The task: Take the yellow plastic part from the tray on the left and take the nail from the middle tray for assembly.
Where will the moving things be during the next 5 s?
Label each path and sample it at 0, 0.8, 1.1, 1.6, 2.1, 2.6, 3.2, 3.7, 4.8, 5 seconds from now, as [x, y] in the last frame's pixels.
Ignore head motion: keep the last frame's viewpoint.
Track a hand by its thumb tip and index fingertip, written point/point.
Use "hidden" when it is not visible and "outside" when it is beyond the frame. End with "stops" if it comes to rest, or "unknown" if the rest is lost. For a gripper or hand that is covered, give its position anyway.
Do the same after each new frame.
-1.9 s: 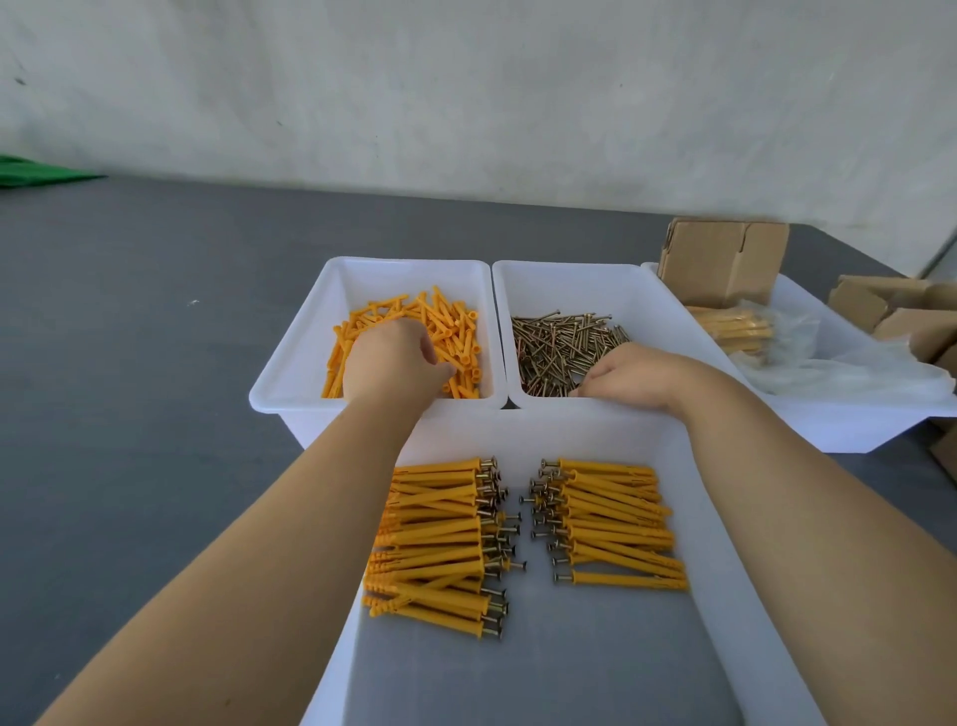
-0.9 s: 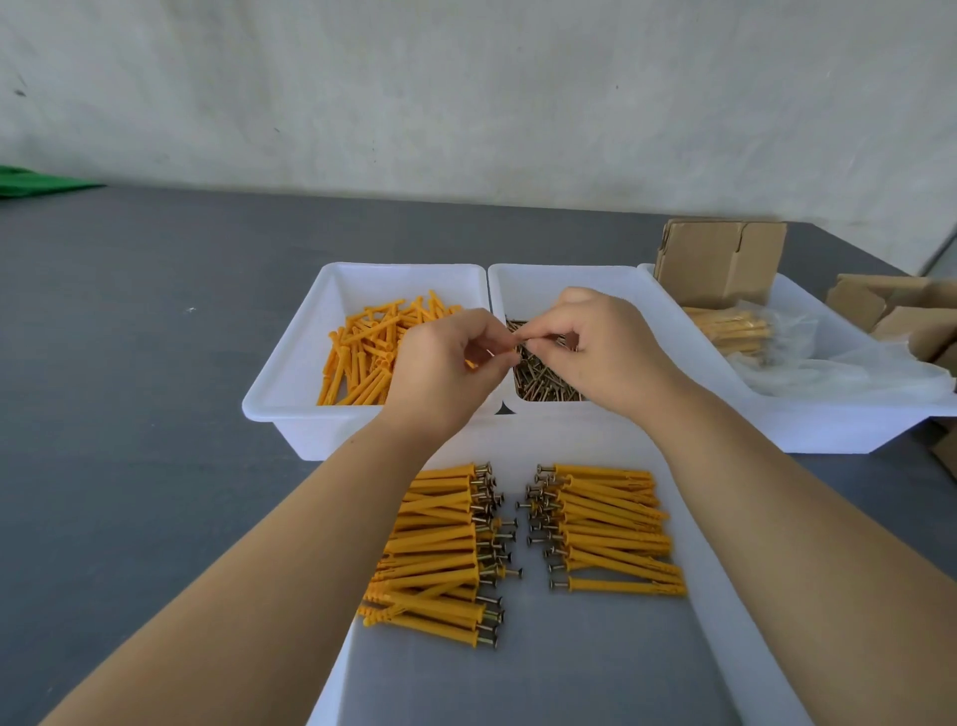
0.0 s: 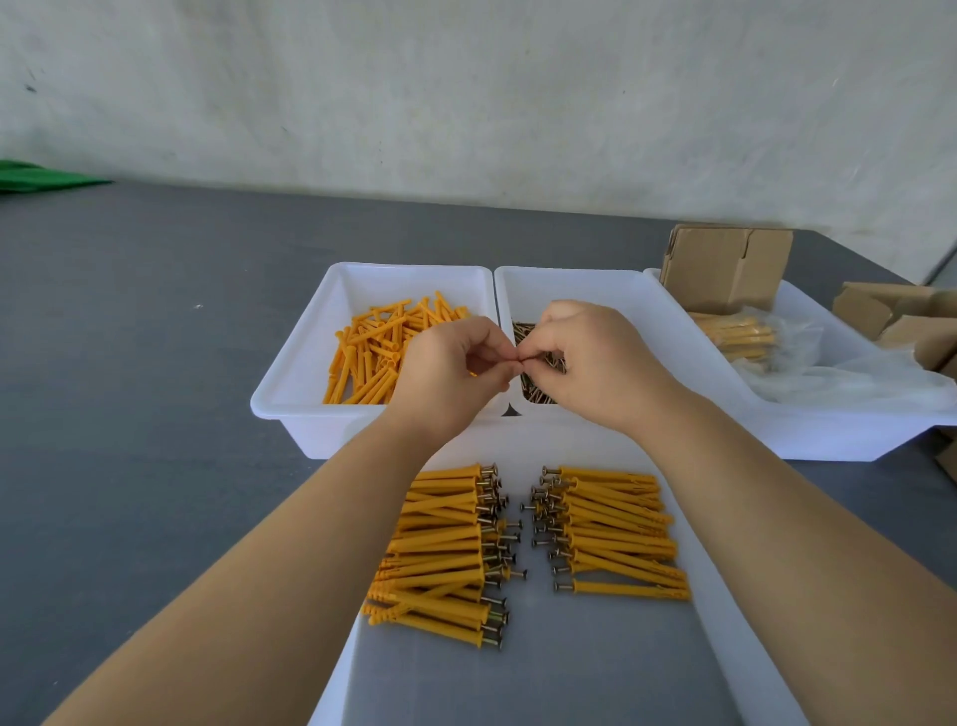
yellow plastic wall plug: hidden [636, 463] [618, 476] [618, 476] [618, 476] hidden hidden hidden hidden hidden
yellow plastic wall plug: hidden hidden hidden hidden hidden [472, 400] [488, 399] [463, 304] [492, 402] [491, 401]
long metal nail: hidden hidden hidden hidden hidden hidden [586, 352] [588, 340] [553, 330] [551, 329]
left hand: [512, 365]/[512, 360] [604, 450]/[604, 444] [588, 451]/[591, 468] [480, 353]/[471, 352] [442, 381]/[411, 378] [468, 382]/[442, 397] [482, 383]/[487, 393] [433, 317]/[450, 281] [522, 361]/[539, 329] [523, 361]/[538, 329]
right hand: [529, 358]/[508, 354] [619, 307]/[617, 287] [604, 324]/[606, 307] [567, 397]/[576, 417] [566, 399]/[582, 421] [571, 396]/[558, 393] [584, 344]/[575, 341] [590, 332]/[578, 326] [581, 288]/[561, 280] [577, 286]/[557, 277]

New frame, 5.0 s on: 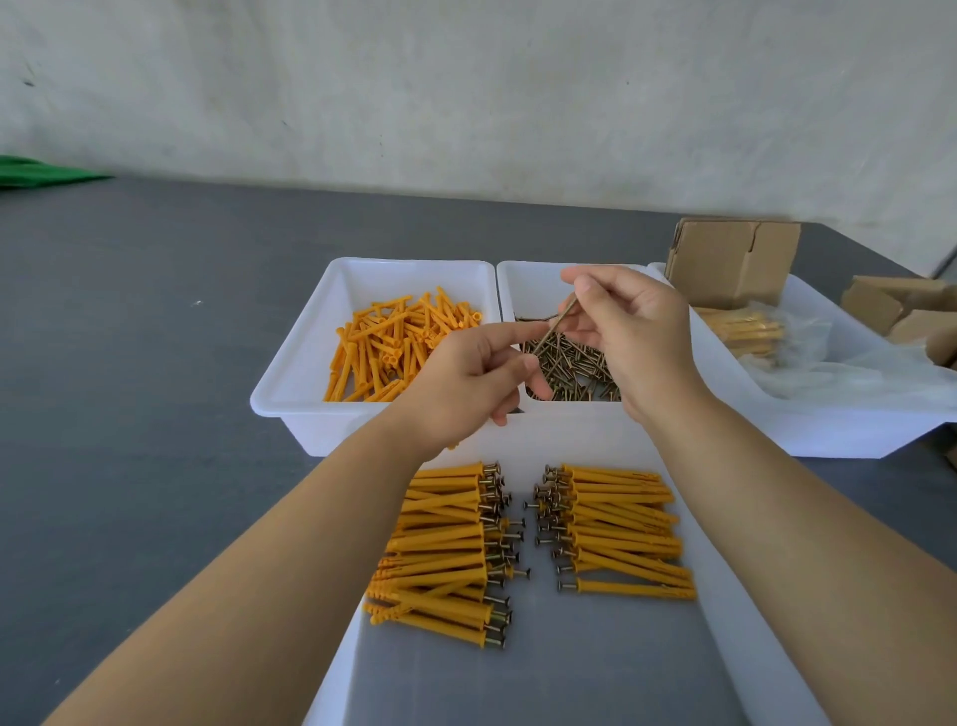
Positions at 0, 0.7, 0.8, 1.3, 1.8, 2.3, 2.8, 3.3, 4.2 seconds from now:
yellow plastic wall plug: [493, 398] [646, 470] [638, 469] [634, 478] hidden hidden hidden hidden hidden
long metal nail: [555, 325] [586, 429] [586, 437] hidden hidden hidden hidden hidden hidden
yellow plastic wall plug: hidden hidden hidden hidden hidden hidden [427, 296] [509, 354] [487, 355]
long metal nail: hidden hidden hidden hidden hidden hidden [544, 363] [583, 299] [556, 299]
left hand: [526, 358]/[541, 325] [589, 438]/[601, 436] [596, 447]/[604, 452] [615, 467]/[595, 464] [485, 370]/[447, 411] [477, 352]/[448, 393] [430, 294]/[439, 277] [537, 328]/[543, 344] [518, 328]/[533, 348]
right hand: [581, 281]/[561, 272] [640, 269]/[600, 290] [639, 272]/[597, 292] [598, 324]/[605, 355] [586, 392]/[583, 407] [572, 393]/[579, 408] [536, 366]/[520, 359] [611, 267]/[618, 255] [600, 255]/[611, 248]

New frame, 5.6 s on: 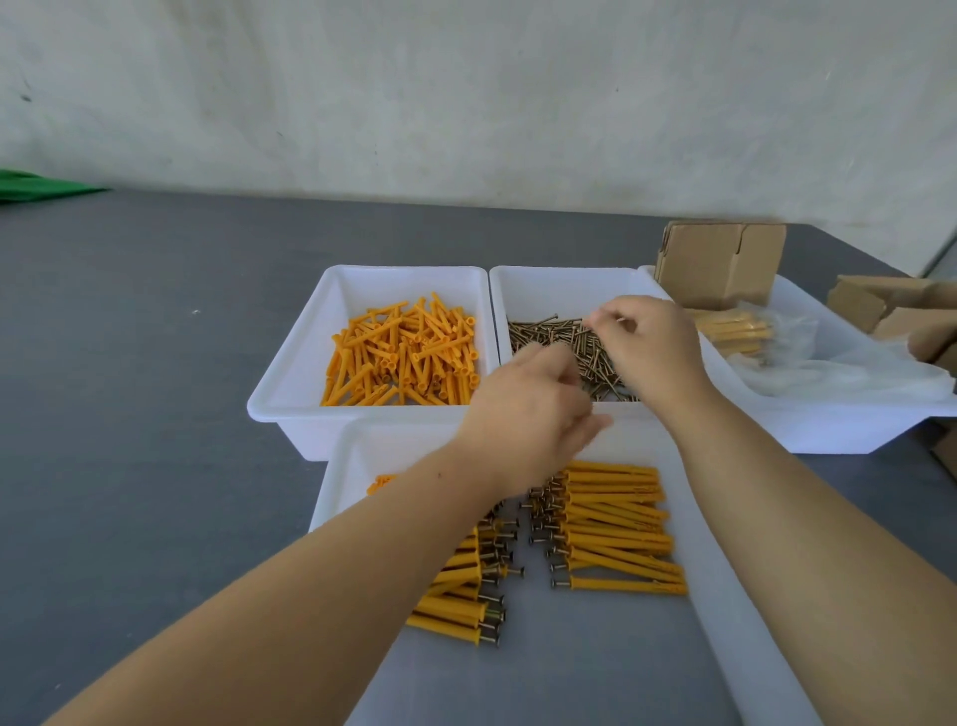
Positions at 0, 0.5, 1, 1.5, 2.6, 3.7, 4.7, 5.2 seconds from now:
yellow plastic wall plug: hidden hidden [450, 346] [445, 301] [480, 409] [619, 463] [609, 466] [609, 466]
long metal nail: hidden hidden hidden [579, 337] [525, 334] [576, 441] [557, 451] [557, 451]
left hand: [607, 414]/[575, 420] [477, 385]/[442, 384] [457, 338]/[466, 342] [458, 292]/[480, 298] [522, 343]/[518, 311] [585, 439]/[586, 442] [473, 364]/[453, 385] [474, 378]/[452, 410]
right hand: [593, 311]/[587, 333] [554, 403]/[551, 419] [554, 394]/[551, 399] [585, 326]/[574, 333] [532, 308]/[517, 310] [615, 311]/[594, 323] [578, 390]/[581, 401] [569, 392]/[585, 414]

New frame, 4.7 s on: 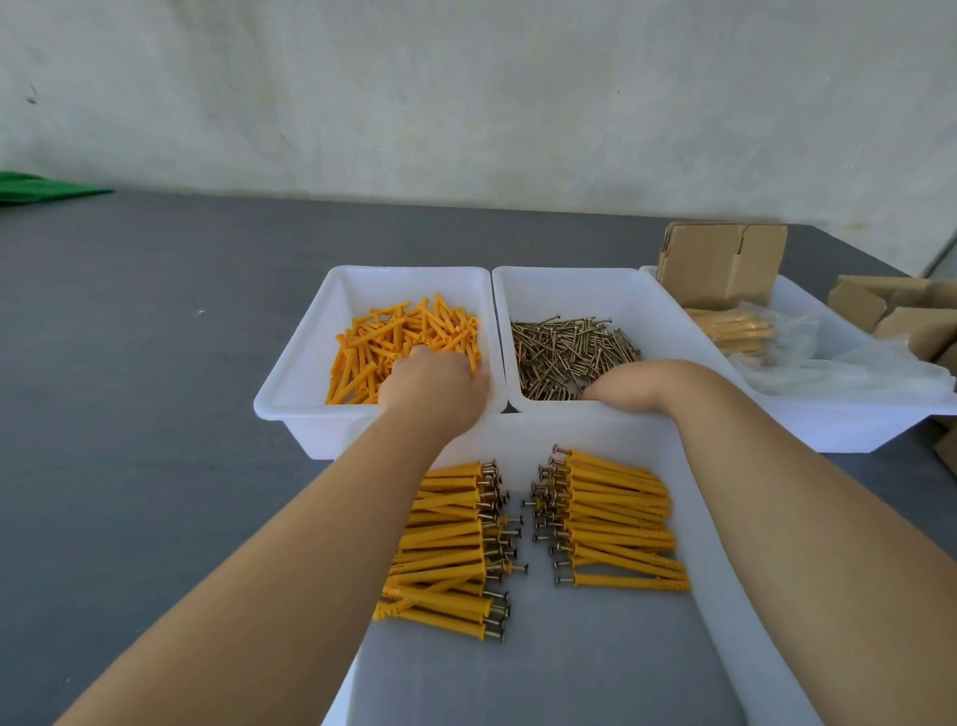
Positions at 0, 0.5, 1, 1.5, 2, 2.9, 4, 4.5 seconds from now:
yellow plastic wall plug: hidden hidden [451, 332] [489, 330] [502, 355] [512, 351] [432, 472] hidden
long metal nail: hidden hidden [564, 374] [520, 335] [533, 343] [546, 341] hidden hidden
left hand: [477, 363]/[457, 385] [478, 378]/[456, 408] [469, 296]/[473, 294] [491, 328]/[494, 313] [517, 350]/[519, 342] [522, 353]/[503, 341] [449, 384]/[444, 406] [472, 380]/[446, 380]
right hand: [581, 389]/[584, 400] [572, 391]/[588, 413] [562, 367]/[558, 368] [534, 330]/[510, 324] [537, 340]/[524, 332] [537, 312]/[532, 332] [457, 468]/[470, 468] [566, 396]/[566, 406]

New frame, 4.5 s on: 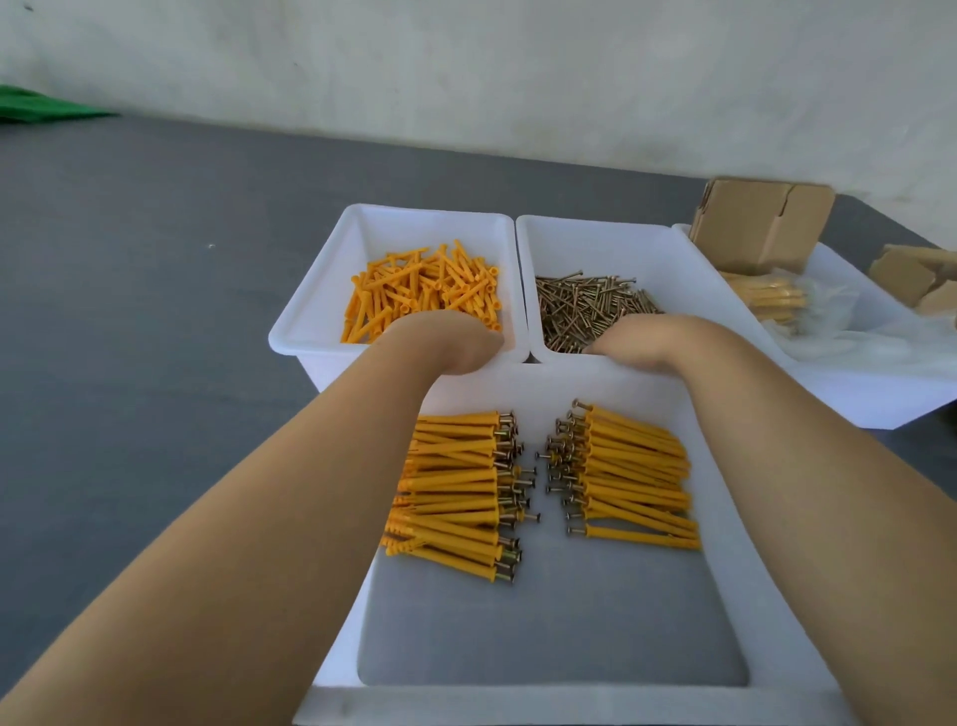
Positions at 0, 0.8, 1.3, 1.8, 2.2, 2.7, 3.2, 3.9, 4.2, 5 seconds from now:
yellow plastic wall plug: hidden [455, 298] [478, 279] [511, 285] [510, 291] [521, 295] [493, 361] [453, 419] [453, 419] hidden
long metal nail: hidden hidden [586, 252] [568, 253] [565, 267] [562, 278] [544, 354] [505, 416] [505, 416] hidden
left hand: [493, 329]/[464, 329] [461, 302]/[477, 279] [503, 269]/[517, 254] [521, 288]/[521, 272] [522, 293]/[512, 285] [538, 300]/[532, 289] [484, 267]/[490, 282] [471, 329]/[444, 330] [442, 326]/[455, 336] [482, 262]/[503, 248]
right hand: [588, 352]/[585, 363] [592, 350]/[590, 338] [650, 227]/[646, 219] [629, 226]/[628, 218] [617, 232]/[614, 223] [590, 250]/[581, 251] [542, 353]/[536, 344] [580, 304]/[578, 320] [585, 344]/[589, 362] [590, 340]/[588, 340]

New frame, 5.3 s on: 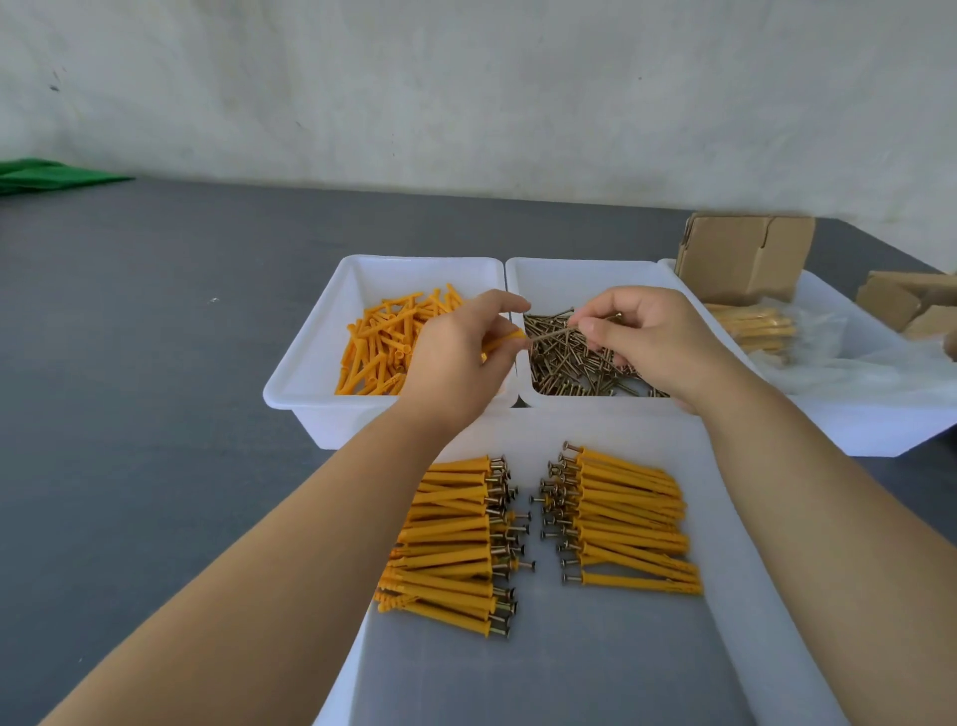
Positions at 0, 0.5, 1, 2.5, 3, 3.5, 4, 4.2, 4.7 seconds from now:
yellow plastic wall plug: [502, 341] [518, 349] hidden [445, 554] stops
long metal nail: [552, 334] [543, 334] [501, 359] [496, 534] stops
yellow plastic wall plug: hidden hidden hidden hidden [447, 329] [465, 310] [499, 302] [526, 326] [517, 322]
long metal nail: hidden hidden hidden hidden [552, 385] [553, 367] [594, 286] [579, 286] [552, 288]
left hand: [519, 333]/[522, 303] [531, 343]/[532, 305] [488, 310]/[490, 280] [451, 373]/[450, 395] [446, 326]/[457, 329] [455, 300]/[466, 302] [499, 299]/[511, 290] [528, 327]/[539, 333] [523, 325]/[510, 356]
right hand: [580, 322]/[571, 323] [540, 317]/[527, 319] [503, 362]/[499, 360] [576, 387]/[589, 408] [567, 387]/[568, 401] [573, 374]/[566, 377] [590, 298]/[610, 223] [573, 296]/[598, 241] [552, 297]/[561, 255]

